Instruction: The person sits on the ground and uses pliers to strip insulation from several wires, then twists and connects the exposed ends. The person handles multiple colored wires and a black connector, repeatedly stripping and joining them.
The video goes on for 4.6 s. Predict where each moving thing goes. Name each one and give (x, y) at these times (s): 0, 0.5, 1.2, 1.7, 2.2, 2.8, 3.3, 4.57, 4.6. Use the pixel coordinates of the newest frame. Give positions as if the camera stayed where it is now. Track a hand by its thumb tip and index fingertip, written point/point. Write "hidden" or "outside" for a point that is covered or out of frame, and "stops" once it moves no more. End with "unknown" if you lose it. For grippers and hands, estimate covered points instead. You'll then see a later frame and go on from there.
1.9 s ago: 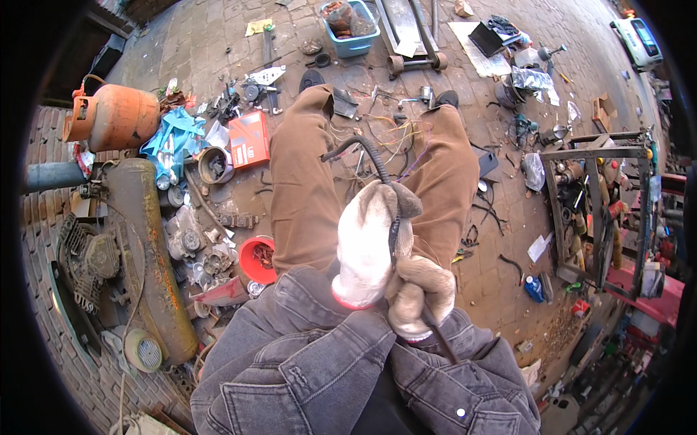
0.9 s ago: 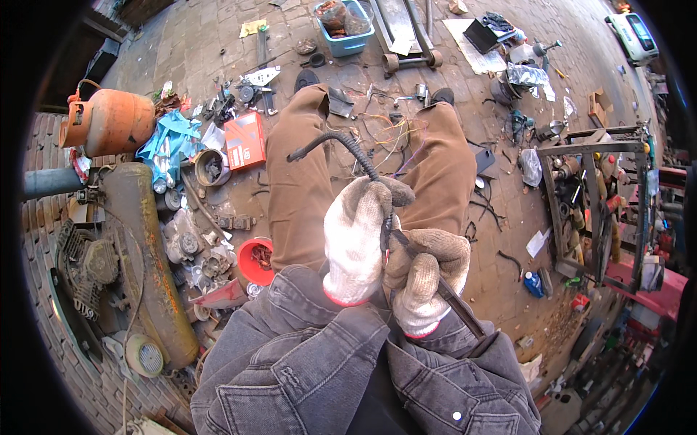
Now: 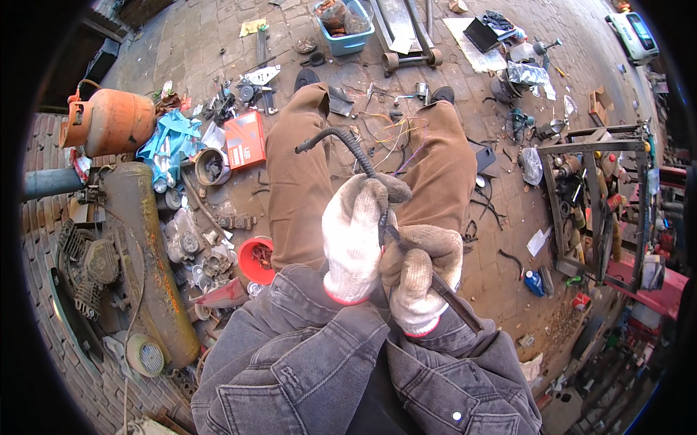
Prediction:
thin dark metal knife: (438, 283) (440, 288) (448, 276) (441, 278) (430, 286) (418, 295) (407, 319) (423, 281) (424, 281)
black corrugated cable sleeve: (364, 161) (365, 161) (364, 163) (361, 161) (359, 160) (355, 161) (354, 164) (356, 174) (355, 175)
red and white wire bundle with connectors: hidden hidden hidden hidden hidden hidden (412, 237) (390, 232) (391, 232)
left hand: (370, 185)/(393, 191) (369, 185)/(394, 190) (369, 188)/(393, 192) (368, 185)/(390, 190) (366, 182)/(387, 187) (361, 182)/(385, 192) (358, 183)/(382, 196) (379, 233)/(384, 217) (379, 235)/(385, 218)
right hand: (414, 257)/(410, 233) (416, 264)/(409, 239) (430, 243)/(415, 226) (422, 246)/(407, 228) (398, 264)/(404, 235) (378, 268)/(378, 255) (373, 282)/(366, 268) (389, 248)/(392, 235) (390, 246)/(394, 234)

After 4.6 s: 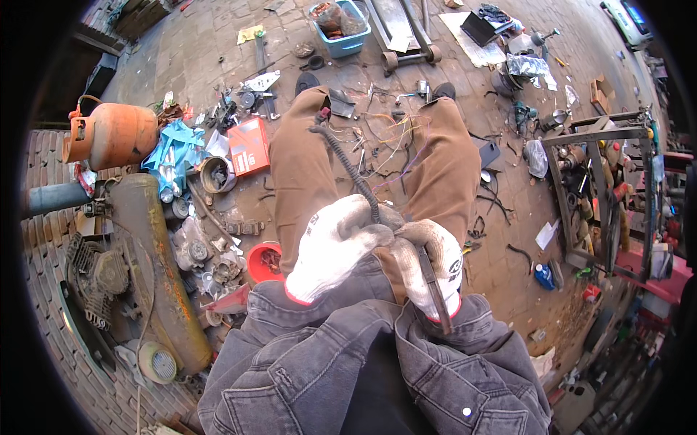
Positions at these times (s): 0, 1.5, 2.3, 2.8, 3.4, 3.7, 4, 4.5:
thin dark metal knife: (430, 281) (555, 253) (498, 260) (546, 236) (535, 244) (432, 261) (459, 251) (547, 246)
black corrugated cable sleeve: (357, 177) (300, 181) hidden hidden (368, 258) (371, 267) (374, 280) (311, 248)
red and white wire bundle with connectors: (395, 233) (428, 193) (429, 221) (440, 209) (421, 202) (456, 189) (396, 220) (460, 209)
left hand: (383, 236)/(389, 219) (253, 185)/(244, 182) (413, 198)/(405, 159) (393, 229)/(394, 219) (366, 191)/(384, 213) (389, 222)/(393, 222) (383, 236)/(387, 234) (278, 186)/(293, 198)
right hand: (396, 247)/(398, 235) (543, 204)/(530, 214) (457, 242)/(449, 247) (525, 194)/(512, 194) (544, 200)/(550, 190) (416, 220)/(415, 201) (409, 239)/(403, 240) (523, 202)/(505, 211)

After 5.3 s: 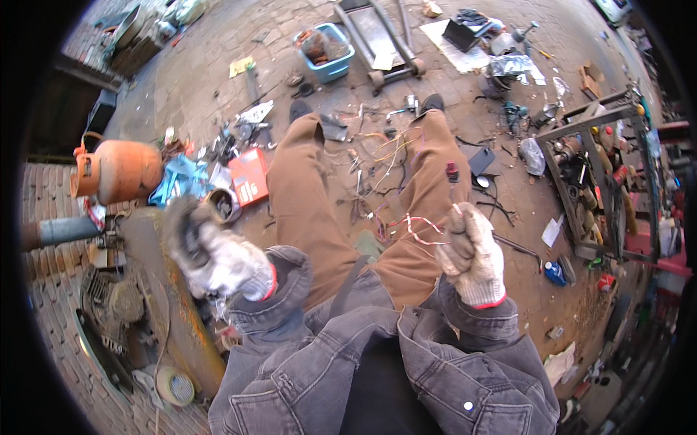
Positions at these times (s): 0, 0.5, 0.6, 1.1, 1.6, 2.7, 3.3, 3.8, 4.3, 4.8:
thin dark metal knife: (504, 241) (483, 254) (477, 251) (460, 287) (434, 296) (457, 277) (445, 274) (436, 275) (456, 269) (430, 282)
red and white wire bundle with connectors: (419, 228) (412, 234) (404, 234) (412, 230) (413, 228) (414, 228) (409, 227) (388, 235) (412, 228) (401, 225)
left hand: (200, 222)/(187, 202) (373, 182)/(397, 143) (384, 215)/(416, 187) (391, 237)/(392, 212) (392, 263)/(371, 235) (399, 255)/(404, 239) (401, 249)/(403, 231) (359, 223)/(345, 209) (383, 241)/(366, 211) (411, 252)/(391, 222)
right hand: (470, 207)/(456, 225) (444, 225)/(429, 236) (430, 236)/(420, 238) (418, 263)/(411, 262) (396, 273)/(398, 257) (399, 264)/(418, 238) (401, 259)/(408, 237) (389, 272)/(400, 241) (413, 256)/(428, 223) (411, 254)/(420, 224)

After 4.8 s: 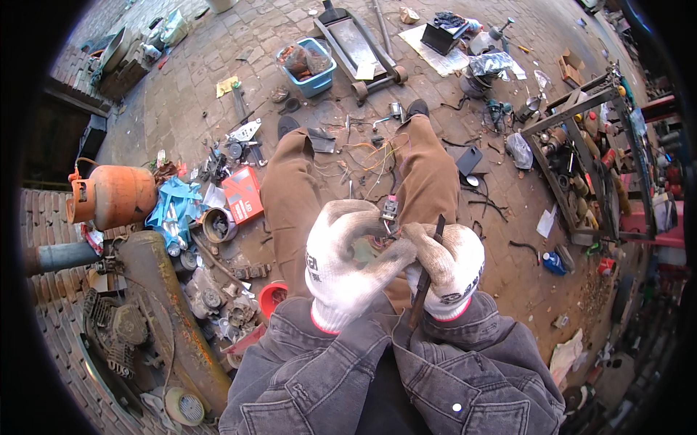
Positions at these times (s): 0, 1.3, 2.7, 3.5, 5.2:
thin dark metal knife: (425, 278) (448, 266) (457, 265) (436, 280) hidden
left hand: (404, 252)/(382, 224) (395, 240)/(383, 222) (397, 260)/(388, 238) (388, 255)/(381, 233) (363, 209)/(360, 206)
right hand: (405, 254)/(410, 223) (403, 250)/(400, 233) (441, 259)/(445, 223) (408, 283)/(413, 246) (402, 221)/(397, 211)

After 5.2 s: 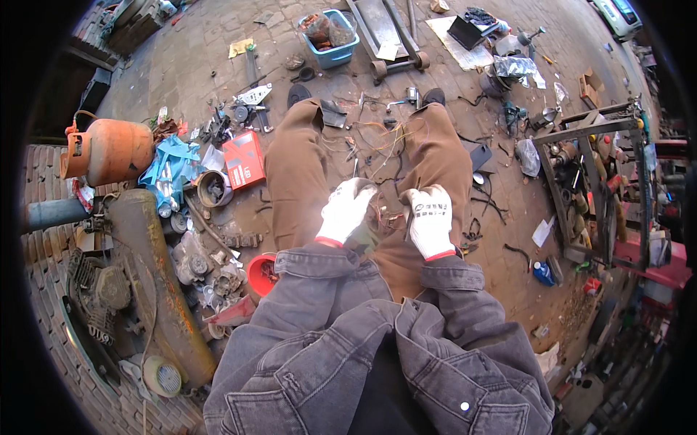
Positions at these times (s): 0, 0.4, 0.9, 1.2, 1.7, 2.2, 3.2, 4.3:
thin dark metal knife: hidden hidden (456, 238) (460, 238) (468, 226) (458, 248) (478, 239) (462, 253)
red and white wire bundle with connectors: (390, 217) (384, 220) (391, 236) (400, 239) (428, 239) (416, 222) (431, 245) (411, 231)
left hand: (371, 190)/(368, 186) (373, 188)/(370, 184) (352, 179)/(359, 180) (353, 167)/(367, 166) (412, 232)/(412, 208) (418, 256)/(408, 201) (403, 267)/(416, 233) (411, 247)/(409, 208)
right hand: (409, 209)/(406, 197) (398, 212)/(395, 205) (435, 239)/(437, 227) (441, 235)/(444, 216) (436, 219)/(435, 190) (426, 240)/(430, 212) (455, 240)/(441, 219) (425, 256)/(432, 239)

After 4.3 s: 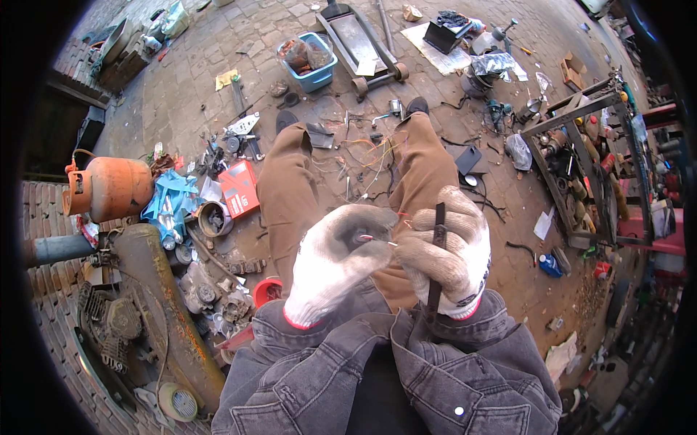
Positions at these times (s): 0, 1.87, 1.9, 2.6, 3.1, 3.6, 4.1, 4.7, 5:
thin dark metal knife: (438, 256) (427, 291) (427, 291) (445, 286) (451, 288) (434, 299) (442, 296) (438, 295) (467, 294)
red and white wire bundle with connectors: (387, 240) (383, 236) (383, 235) (386, 238) (389, 239) (390, 239) (385, 241) (393, 235) (386, 264)
left hand: (388, 255)/(385, 218) (383, 283)/(374, 252) (382, 283)/(373, 252) (386, 301)/(394, 271) (388, 301)/(392, 272) (390, 291)/(383, 264) (388, 306)/(395, 278) (388, 274)/(379, 244) (390, 279)/(385, 247)
right hand: (403, 262)/(404, 245) (415, 314)/(405, 279) (414, 312)/(406, 280) (430, 302)/(410, 283) (429, 308)/(414, 290) (424, 314)/(409, 293) (432, 323)/(412, 299) (419, 304)/(410, 285) (411, 284)/(415, 232)

